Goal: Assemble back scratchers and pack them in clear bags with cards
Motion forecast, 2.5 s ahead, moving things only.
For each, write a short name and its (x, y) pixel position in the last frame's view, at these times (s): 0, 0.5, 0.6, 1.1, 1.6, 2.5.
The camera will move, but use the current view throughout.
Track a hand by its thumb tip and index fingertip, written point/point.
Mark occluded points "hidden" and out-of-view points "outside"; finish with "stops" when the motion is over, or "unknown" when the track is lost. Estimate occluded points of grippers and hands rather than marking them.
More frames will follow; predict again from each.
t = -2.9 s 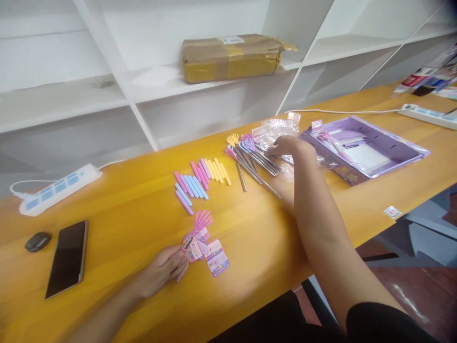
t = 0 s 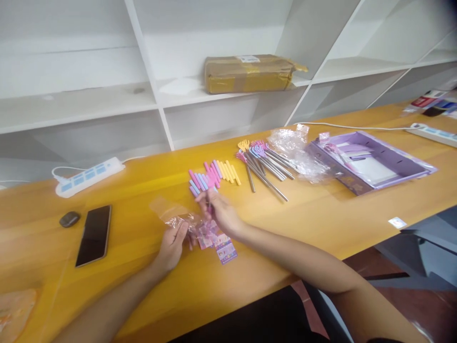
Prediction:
pink back scratcher with metal shaft: (208, 205) (217, 223) (216, 223) (215, 225) (211, 224) (202, 212)
long clear plastic bag: (174, 215) (166, 209) (165, 209) (171, 210) (180, 211) (175, 200)
left hand: (188, 223)/(195, 236) (183, 214)/(185, 219) (182, 214)/(184, 218) (186, 218)/(189, 224) (195, 225)/(192, 230) (188, 217)/(191, 216)
right hand: (208, 188)/(201, 203) (217, 224)/(214, 224) (216, 222)/(213, 222) (213, 225)/(208, 223) (208, 227)/(204, 204) (211, 217)/(210, 221)

